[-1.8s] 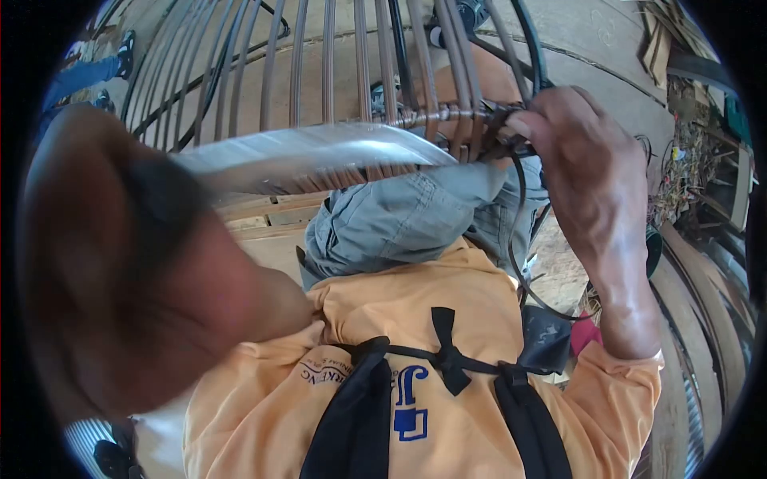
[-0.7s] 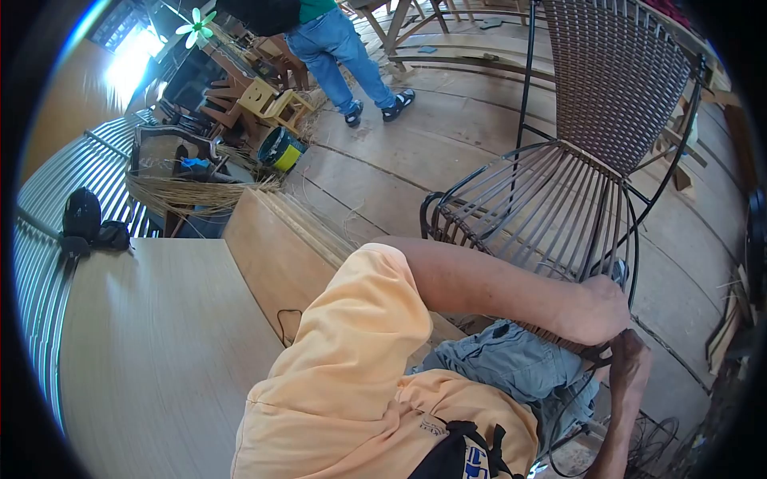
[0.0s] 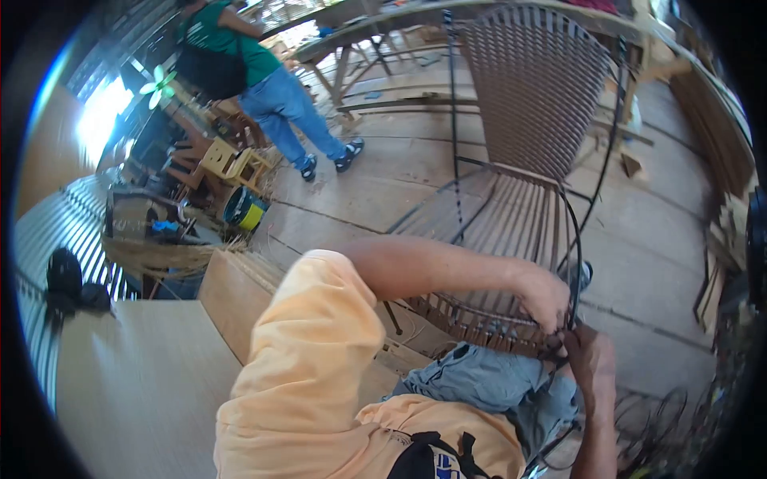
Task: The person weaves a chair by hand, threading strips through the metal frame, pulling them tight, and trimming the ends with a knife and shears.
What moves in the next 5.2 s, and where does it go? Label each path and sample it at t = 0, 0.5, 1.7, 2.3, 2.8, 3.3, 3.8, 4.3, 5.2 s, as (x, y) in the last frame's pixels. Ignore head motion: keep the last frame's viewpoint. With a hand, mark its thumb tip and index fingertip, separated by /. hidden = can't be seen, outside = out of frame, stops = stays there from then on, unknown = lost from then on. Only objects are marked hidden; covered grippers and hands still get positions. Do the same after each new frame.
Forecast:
black-handled knife: hidden hidden (504, 276) (430, 231) (484, 399) (538, 383) (541, 449) (540, 409) (542, 373)
short brown weaving strip: (566, 341) (473, 232) (549, 266) (480, 255) (526, 299) (526, 299) (548, 316) (545, 321) (535, 318)
left hand: (544, 331)/(542, 326) (414, 137)/(403, 128) (524, 185)/(527, 206) (429, 162)/(443, 172) (484, 369)/(499, 372) (517, 317)/(527, 301) (576, 313)/(561, 327) (576, 292)/(556, 310) (563, 274)/(546, 295)
right hand: (566, 340)/(575, 340) (645, 319)/(648, 301) (537, 277)/(523, 288) (591, 236)/(594, 226) (486, 402)/(486, 380) (524, 387)/(528, 378) (540, 457)/(541, 443) (530, 442)/(539, 409) (525, 378)/(524, 373)

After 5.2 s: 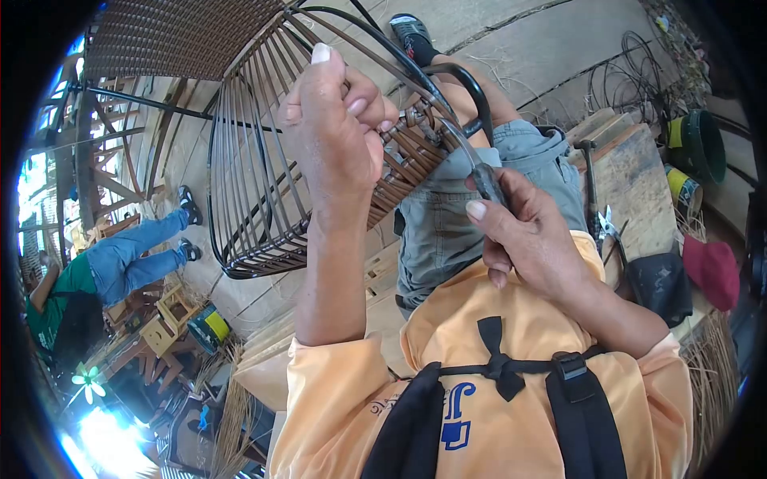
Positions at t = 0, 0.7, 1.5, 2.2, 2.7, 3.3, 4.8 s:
black-handled knife: (482, 174) (564, 185) (637, 217) stops
metal shears with looped handles: (606, 234) (606, 234) (609, 241) (577, 215) (456, 201) (554, 136) (623, 228)
short brown weaving strip: (395, 123) (336, 105) (386, 103) (411, 93) (441, 99) hidden (428, 111)
left hand: (322, 53)/(343, 98) (313, 72)/(318, 70) (397, 104)/(357, 129) (385, 88)/(359, 108) (415, 64)/(380, 81) (747, 272)/(738, 257) (386, 112)/(379, 97)
right hand: (470, 204)/(466, 191) (566, 216)/(571, 197) (610, 247)/(616, 232) (560, 162)/(547, 208) (439, 112)/(413, 182) (567, 106)/(535, 132) (434, 131)/(417, 60)

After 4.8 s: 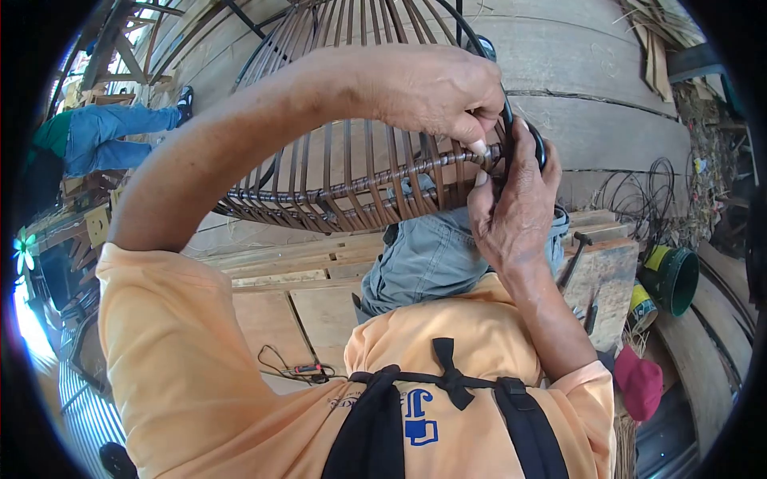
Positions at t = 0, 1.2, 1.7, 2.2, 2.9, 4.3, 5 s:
metal-framed chair with brown weave: (348, 36) (359, 36) (367, 10) (357, 8) (334, 38) (326, 45) (326, 45)
left hand: (471, 147)/(468, 128) (196, 169)/(209, 163) (173, 132)/(191, 133) (166, 90)/(189, 88) (188, 131)/(203, 127) (387, 283)/(363, 272) (367, 284)/(346, 275)
right hand: (491, 181)/(521, 119) (553, 142)/(539, 128) (538, 116)/(528, 107) (394, 194)/(398, 166) (370, 227)/(367, 206) (569, 180)/(569, 172) (566, 179)/(567, 170)

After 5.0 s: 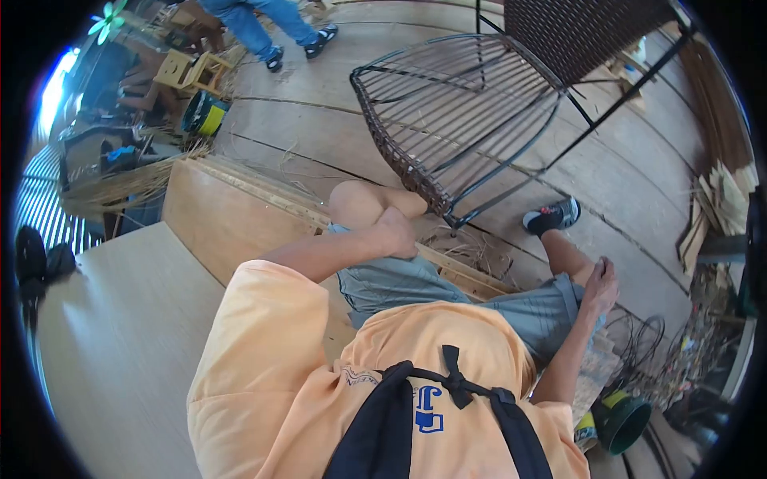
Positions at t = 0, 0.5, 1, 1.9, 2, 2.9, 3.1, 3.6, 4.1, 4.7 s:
metal shears with looped handles: (556, 390) (556, 390) (556, 390) (556, 390) (556, 390) (556, 390) (556, 390) (549, 391) (542, 392) (575, 329)
left hand: (417, 257)/(399, 242) (419, 255)/(405, 243) (421, 237)/(406, 222) (432, 239)/(414, 224) (425, 240)/(408, 224) (426, 241)/(405, 226) (430, 246)/(407, 230) (416, 235)/(394, 221) (498, 262)/(479, 252) (595, 76)/(605, 82)
right hand: (602, 262)/(603, 259) (604, 263)/(604, 259) (604, 264)/(605, 260) (605, 262)/(605, 259) (606, 264)/(607, 261) (611, 264)/(612, 261) (613, 266)/(614, 262) (641, 315)/(639, 307) (538, 394)/(540, 403) (561, 408)/(561, 416)

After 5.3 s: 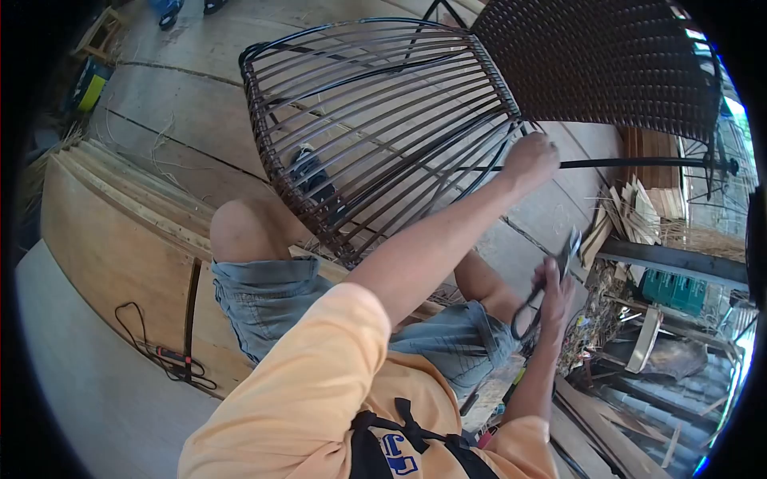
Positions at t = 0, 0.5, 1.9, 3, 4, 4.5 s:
metal shears with looped handles: (551, 281) (548, 192) (518, 201) (478, 387) stops
left hand: (547, 154)/(541, 157) (517, 153)/(509, 167) (517, 152)/(511, 166) (457, 314)/(447, 308) (496, 289)/(486, 285) (595, 290)/(590, 311)
right hand: (552, 260)/(541, 265) (536, 163)/(524, 180) (526, 171)/(506, 184) (540, 366)/(540, 363) (607, 292)/(612, 287) (564, 308)/(563, 306)

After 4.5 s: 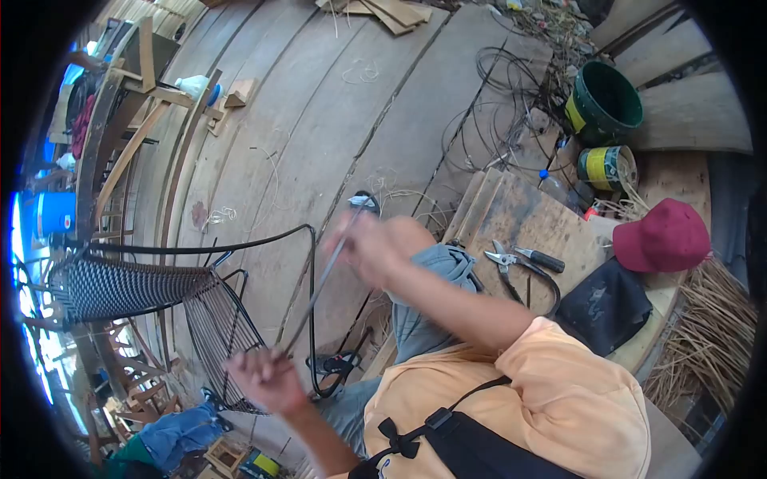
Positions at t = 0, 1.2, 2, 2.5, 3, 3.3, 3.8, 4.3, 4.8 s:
long brown weaving strip: (321, 281) (265, 455) outside (240, 419) (264, 397) (238, 399) outside outside (215, 376)
left hand: (225, 365)/(241, 365) outside/(194, 477) outside (248, 446)/(257, 435) (253, 412)/(265, 407) outside outside outside (249, 412)/(248, 401)
right hand: (342, 224)/(338, 228) (338, 31)/(340, 37) (529, 29)/(526, 33) (251, 425)/(232, 389) (268, 381)/(265, 365) (425, 95)/(424, 89) (560, 67)/(555, 67) outside (251, 376)/(243, 339)

